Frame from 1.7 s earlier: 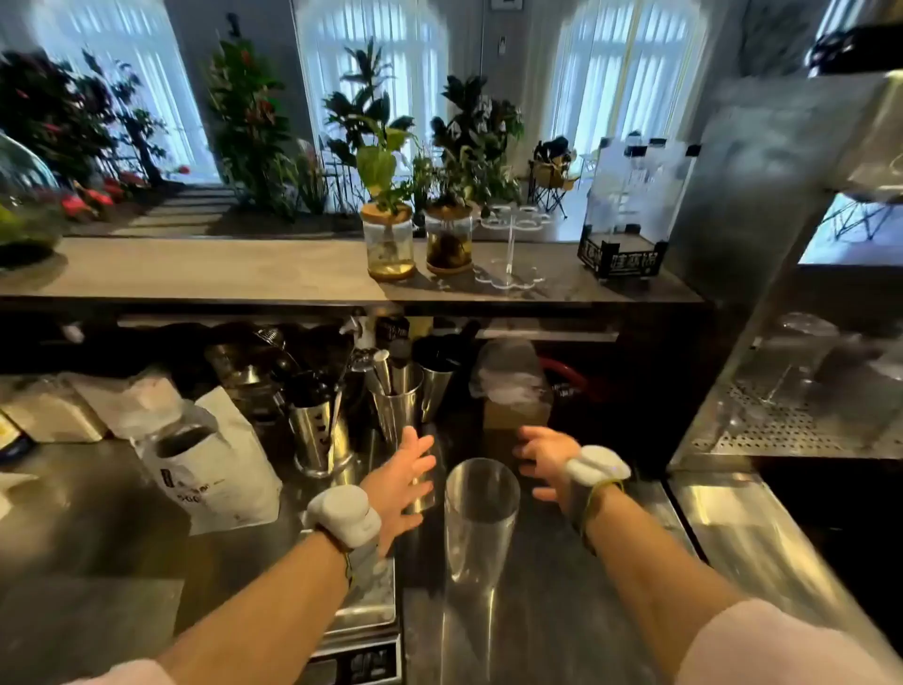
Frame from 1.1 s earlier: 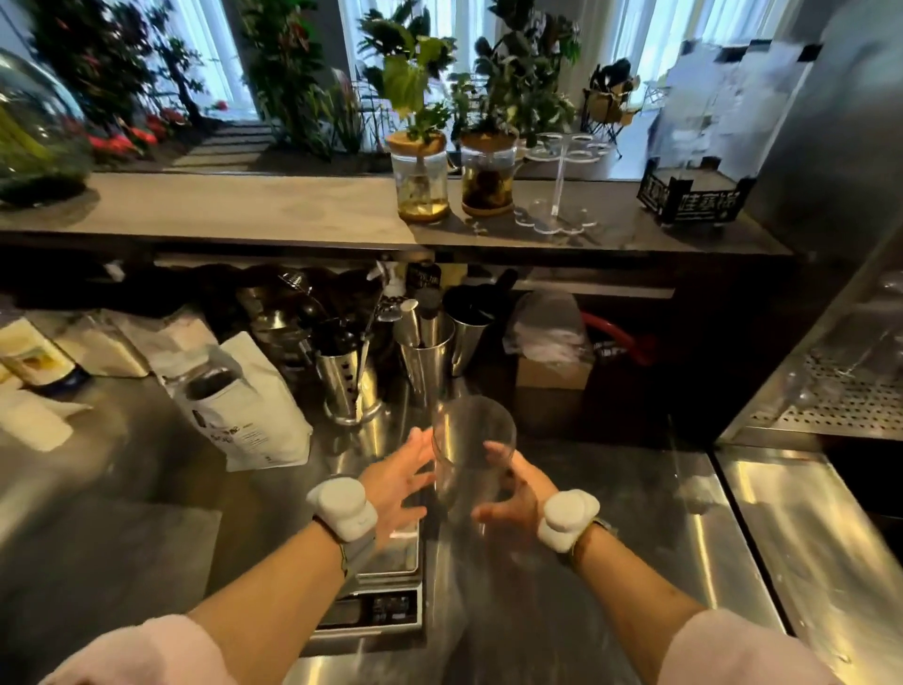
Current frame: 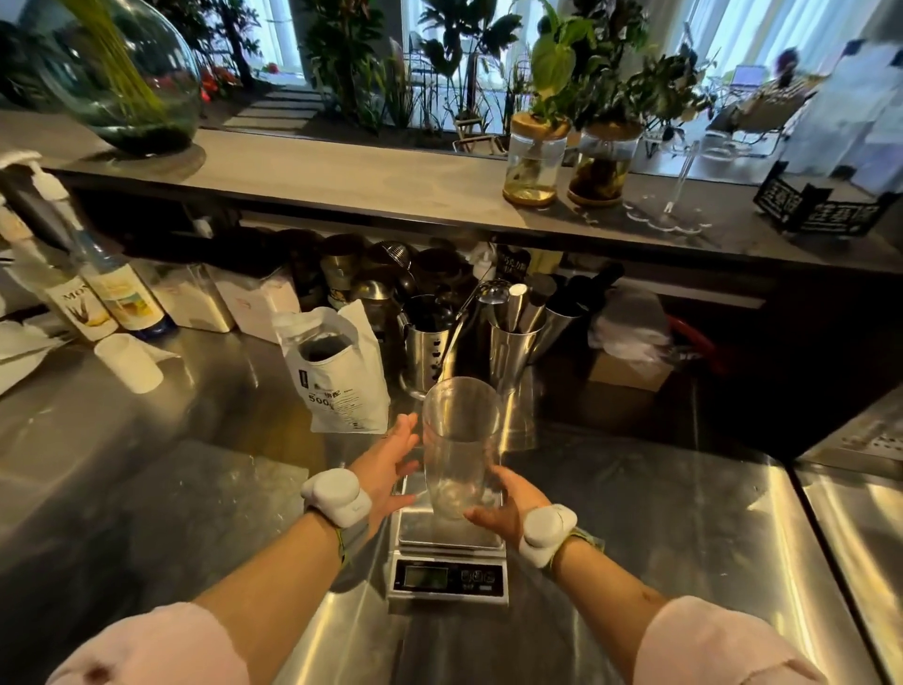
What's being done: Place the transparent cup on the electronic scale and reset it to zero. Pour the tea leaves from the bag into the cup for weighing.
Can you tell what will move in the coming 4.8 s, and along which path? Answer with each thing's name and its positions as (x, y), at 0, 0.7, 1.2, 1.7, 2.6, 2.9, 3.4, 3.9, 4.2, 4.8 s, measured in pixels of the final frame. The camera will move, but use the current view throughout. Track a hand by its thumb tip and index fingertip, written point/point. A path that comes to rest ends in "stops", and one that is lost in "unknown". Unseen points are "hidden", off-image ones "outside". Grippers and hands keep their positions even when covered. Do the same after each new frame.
white bag of tea leaves: (336, 370) (336, 370) (336, 370) (340, 374) (281, 496) (286, 501) (246, 442) (267, 193) (410, 193) (579, 298)
left hand: (407, 412)/(419, 411) (395, 460)/(413, 474) (391, 448)/(399, 452) (317, 377)/(307, 383) (231, 487)/(216, 433) (247, 467)/(244, 447) (181, 369)/(171, 388) (76, 30)/(56, 70) (251, 66)/(279, 112) (494, 300)/(500, 290)
right hand: (460, 513)/(475, 476) (461, 595)/(474, 585) (475, 580)/(466, 564) (361, 503)/(357, 474) (254, 459)/(249, 474) (238, 460)/(241, 468) (248, 452)/(299, 405) (349, 271)/(313, 286) (532, 215)/(391, 178) (698, 276)/(611, 254)

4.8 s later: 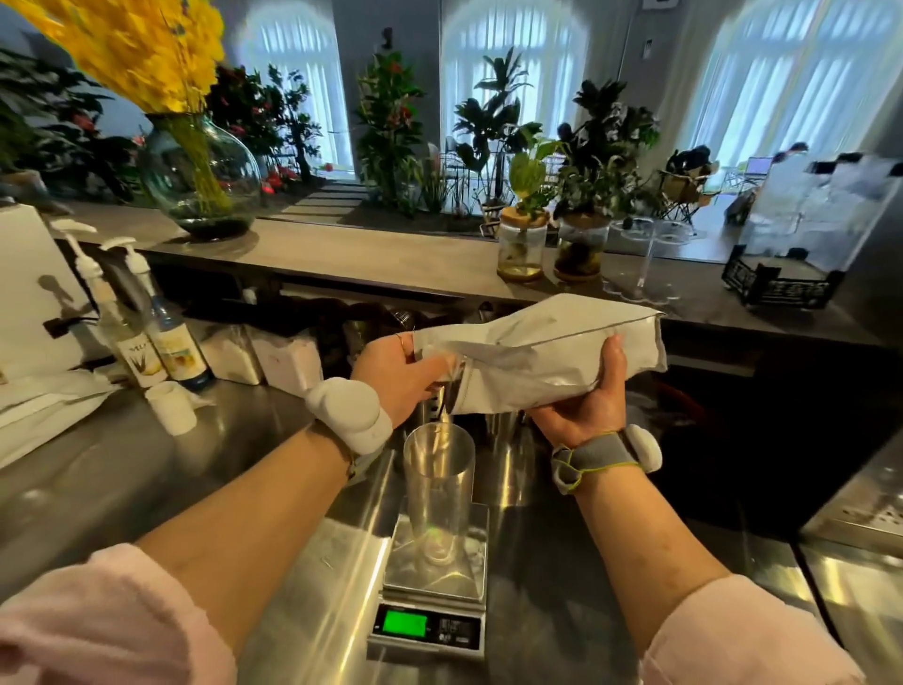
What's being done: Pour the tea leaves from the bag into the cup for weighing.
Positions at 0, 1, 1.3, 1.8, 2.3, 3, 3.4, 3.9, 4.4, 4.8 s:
white bag of tea leaves: (539, 354) (522, 373) (523, 371) (520, 371) (516, 368) stops
left hand: (452, 350)/(455, 342) (431, 392)/(442, 389) (431, 391)/(443, 386) (427, 399)/(439, 392) stops
right hand: (609, 333)/(552, 317) (569, 350)/(532, 344) (570, 351)/(539, 340) (562, 350)/(536, 340) (560, 347)/(539, 334) stops

